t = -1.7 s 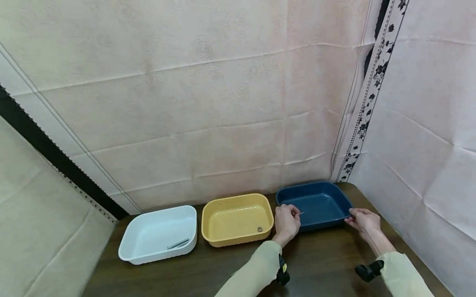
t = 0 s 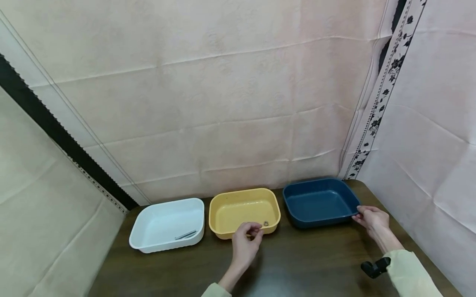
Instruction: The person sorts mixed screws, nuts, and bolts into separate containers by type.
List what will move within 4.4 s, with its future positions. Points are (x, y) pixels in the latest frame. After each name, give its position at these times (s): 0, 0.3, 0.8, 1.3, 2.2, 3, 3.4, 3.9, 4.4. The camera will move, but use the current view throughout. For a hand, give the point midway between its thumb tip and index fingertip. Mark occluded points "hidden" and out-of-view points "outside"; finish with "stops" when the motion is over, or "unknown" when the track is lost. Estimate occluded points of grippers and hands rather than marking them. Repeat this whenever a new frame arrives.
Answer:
small metal screw: hidden hidden (239, 265) (239, 265) (239, 265) (239, 264) (238, 262) (237, 257) (245, 246)
left hand: (260, 231) (247, 240) (237, 249) (232, 258) (235, 263) (236, 266) (234, 264) (234, 258) (241, 247)

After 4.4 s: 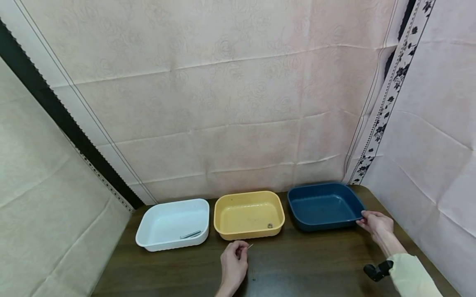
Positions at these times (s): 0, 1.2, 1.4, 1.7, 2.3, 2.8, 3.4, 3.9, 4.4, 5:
small metal screw: (250, 246) (296, 213) (302, 209) (308, 210) (310, 213) hidden hidden hidden hidden hidden
left hand: (246, 248) (292, 213) (299, 210) (304, 210) (306, 212) (294, 215) (265, 243) (260, 262) (259, 267) (261, 271)

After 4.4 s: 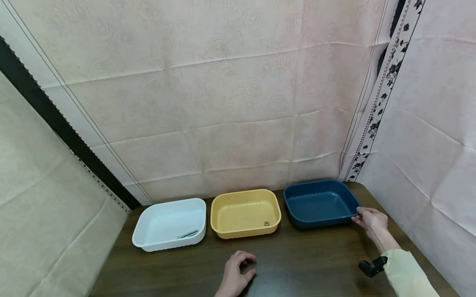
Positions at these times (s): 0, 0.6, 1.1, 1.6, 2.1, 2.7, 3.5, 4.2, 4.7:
small dark metal screw: (256, 275) (256, 275) (261, 273) (262, 266) (275, 238) (295, 213) (309, 208) hidden hidden
left hand: (255, 265) (257, 269) (259, 272) (260, 263) (271, 239) (292, 214) (306, 209) (302, 206) (271, 216)

